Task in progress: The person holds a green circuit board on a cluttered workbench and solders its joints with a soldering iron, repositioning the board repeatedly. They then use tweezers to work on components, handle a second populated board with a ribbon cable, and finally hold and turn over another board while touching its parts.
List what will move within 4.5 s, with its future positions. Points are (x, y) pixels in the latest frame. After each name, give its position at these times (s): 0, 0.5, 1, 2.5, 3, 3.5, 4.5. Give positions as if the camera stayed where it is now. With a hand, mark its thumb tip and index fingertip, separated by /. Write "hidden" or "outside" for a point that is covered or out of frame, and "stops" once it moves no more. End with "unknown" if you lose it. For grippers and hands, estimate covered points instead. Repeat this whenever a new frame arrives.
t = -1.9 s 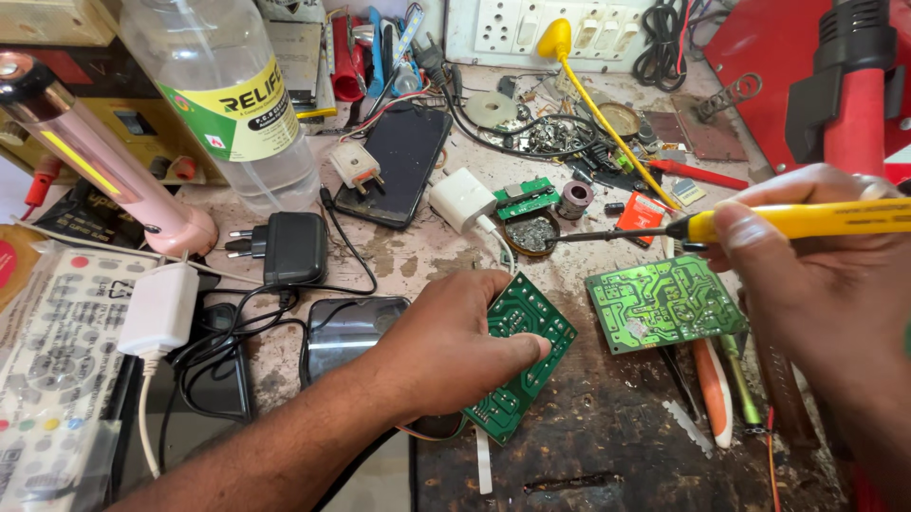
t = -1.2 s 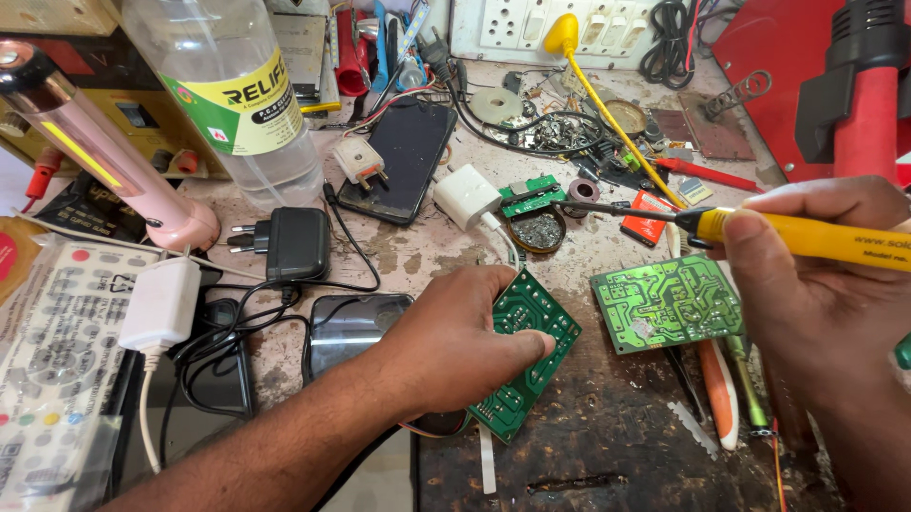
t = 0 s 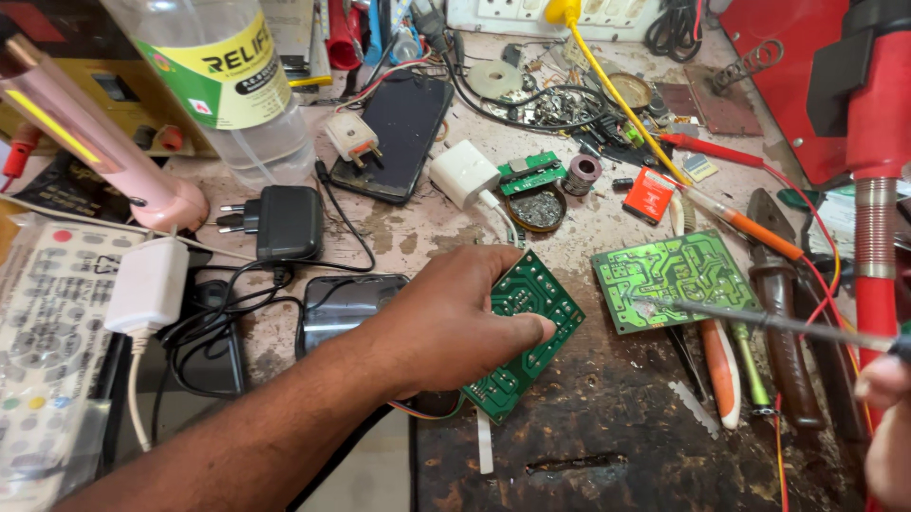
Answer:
dark green circuit board with attached cables: (522, 336) (519, 343) (540, 365) (531, 330) (517, 373) (514, 377) (513, 394)
yellow soldering iron: (875, 341) (819, 402) (835, 403) (839, 359) outside outside outside
left hand: (544, 331)/(524, 309) (540, 338)/(535, 320) (558, 365)/(554, 347) (549, 341)/(560, 318) (539, 371)/(534, 358) (547, 371)/(548, 364) (546, 389)/(544, 380)
right hand: outside/(890, 352) (902, 437)/(854, 422) (909, 427)/(857, 422) (904, 384)/(848, 391) outside/(844, 485) outside/(783, 510) outside

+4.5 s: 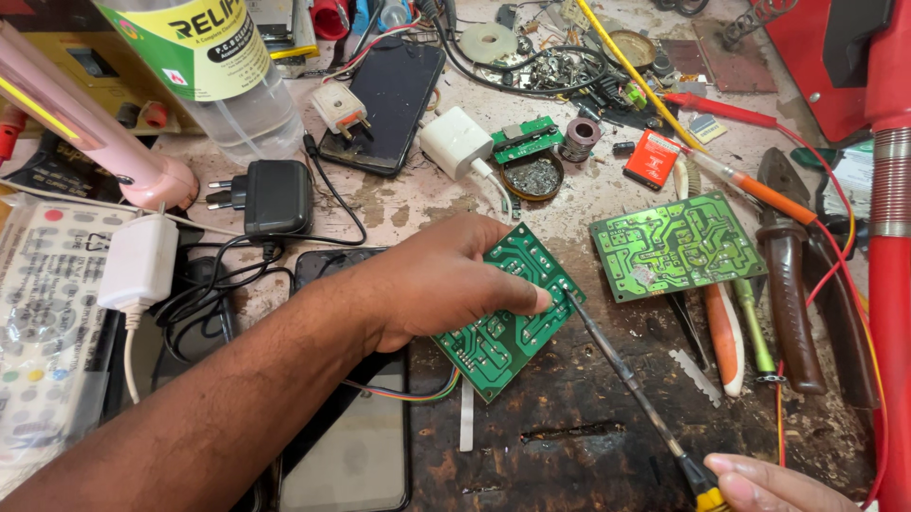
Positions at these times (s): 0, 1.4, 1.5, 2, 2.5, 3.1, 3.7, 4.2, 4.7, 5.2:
dark green circuit board with attached cables: (508, 313) (520, 319) (526, 320) (529, 313) (527, 287) (518, 254) (520, 252) (523, 252) (523, 252) (532, 253)
yellow soldering iron: (697, 478) (719, 476) (693, 483) (772, 469) (788, 288) (700, 257) (701, 251) (705, 251) (711, 250) hidden
left hand: (539, 304)/(538, 301) (553, 315)/(556, 298) (549, 311)/(539, 304) (549, 306)/(524, 292) (544, 275)/(519, 258) (538, 237)/(509, 217) (540, 233)/(503, 203) (540, 231)/(504, 204) (541, 233)/(508, 207) (548, 264)/(545, 238)
right hand: outside/(752, 464) (828, 498)/(835, 461) (829, 500)/(841, 465) (822, 444)/(858, 419) (758, 294)/(797, 279) (651, 238)/(694, 211) (649, 234)/(688, 202) (655, 237)/(696, 204) (665, 233)/(709, 206) unknown

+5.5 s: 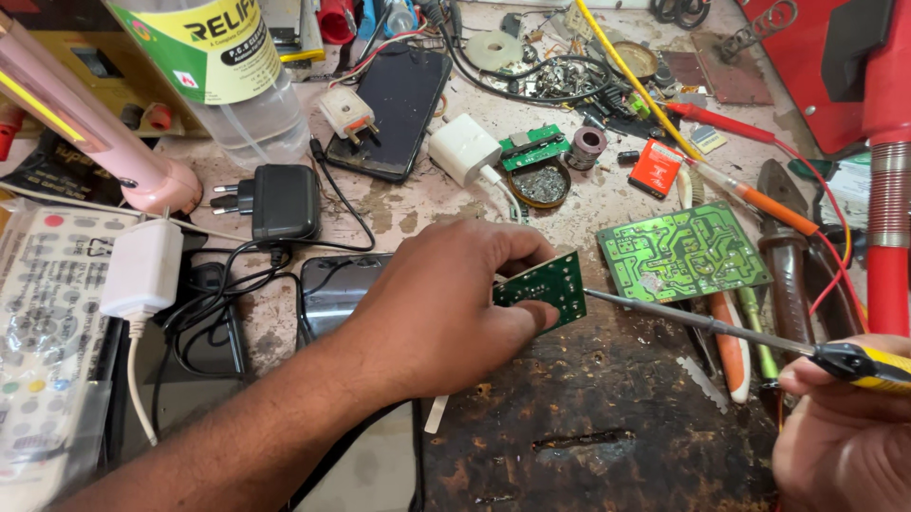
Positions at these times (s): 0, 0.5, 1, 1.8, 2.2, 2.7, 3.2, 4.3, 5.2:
dark green circuit board with attached cables: (535, 294) (537, 298) (541, 299) (561, 306) (560, 302) (558, 296) (557, 294) (552, 290) (524, 281)
left hand: (546, 317)/(544, 286) (546, 317)/(544, 286) (549, 321)/(551, 288) (542, 339)/(551, 294) (541, 332)/(547, 296) (540, 322)/(549, 279) (537, 322)/(537, 285) (532, 313)/(541, 280) (539, 266)/(522, 269)

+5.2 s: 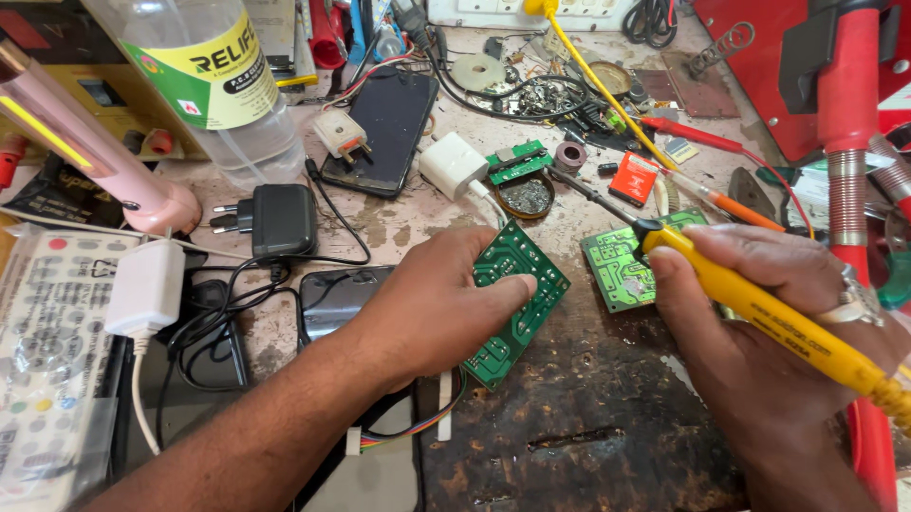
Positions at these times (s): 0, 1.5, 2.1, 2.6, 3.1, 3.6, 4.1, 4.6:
dark green circuit board with attached cables: (510, 303) (512, 306) (508, 305) (516, 307) (521, 279) (512, 299) (522, 344) (534, 353)
yellow soldering iron: (719, 283) (743, 419) (681, 421) (641, 435) (664, 439) (770, 415) (832, 407) (831, 399)
left hand: (523, 289)/(508, 291) (516, 289)/(511, 296) (518, 287)/(516, 297) (517, 286)/(506, 297) (518, 290)/(495, 278) (526, 292)/(513, 267) (558, 342)/(546, 280) (585, 401)/(551, 274)
right hand: (671, 262)/(720, 253) (737, 461)/(807, 428) (683, 474)/(720, 441) (682, 498)/(678, 443) (732, 485)/(715, 449) (798, 450)/(780, 414) (879, 438)/(836, 417) (896, 436)/(835, 428)

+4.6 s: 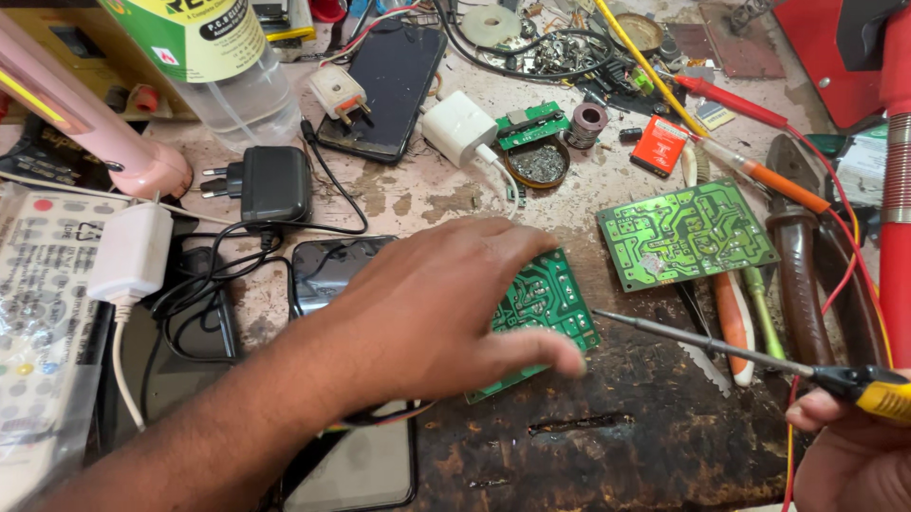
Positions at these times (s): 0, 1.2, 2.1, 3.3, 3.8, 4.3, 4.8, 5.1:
yellow soldering iron: (851, 384) (857, 381) (883, 446) (850, 432) (857, 436) (808, 418) (789, 448) (777, 456)
left hand: (580, 372)/(552, 240) (539, 389)/(572, 263) (536, 385)/(549, 258) (529, 383)/(550, 255) (523, 380)/(546, 252) (526, 383)/(550, 254) stops
right hand: outside/(853, 413) outside/(857, 415) outside/(909, 455) outside/(900, 437) outside/(899, 442) (871, 463)/(870, 433) (845, 458)/(833, 408) (855, 481)/(833, 416)

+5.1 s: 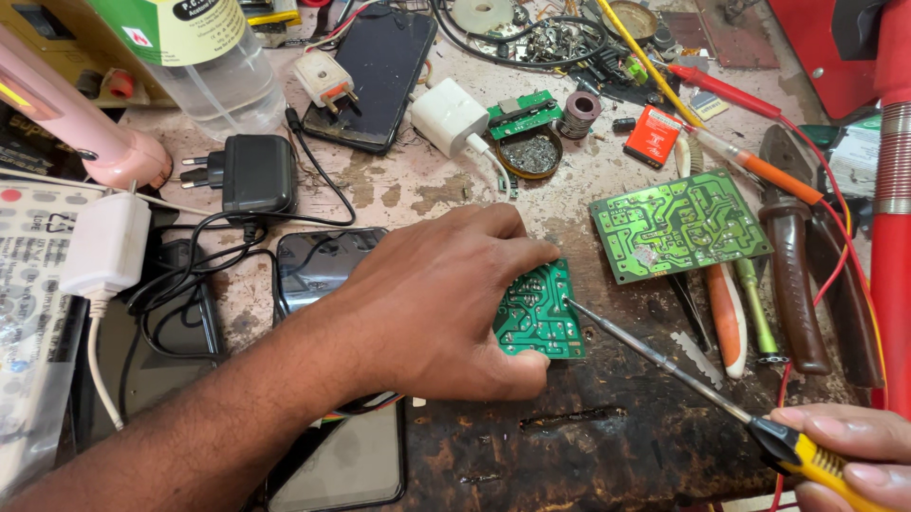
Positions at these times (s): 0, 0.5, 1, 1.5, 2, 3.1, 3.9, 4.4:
yellow soldering iron: (787, 445) (778, 460) (779, 456) (769, 456) (837, 417) (833, 404) (826, 386) (826, 382)
left hand: (534, 374)/(549, 249) (531, 375)/(546, 250) (532, 378)/(547, 252) (521, 369)/(545, 247) (520, 370)/(555, 252) (524, 370)/(569, 250) stops
right hand: (867, 470)/(844, 405) (839, 475)/(794, 451) (842, 477)/(813, 437) (815, 466)/(769, 446) (837, 443)/(827, 402) (901, 439)/(843, 443) (896, 419)/(833, 420) (900, 405)/(832, 417)

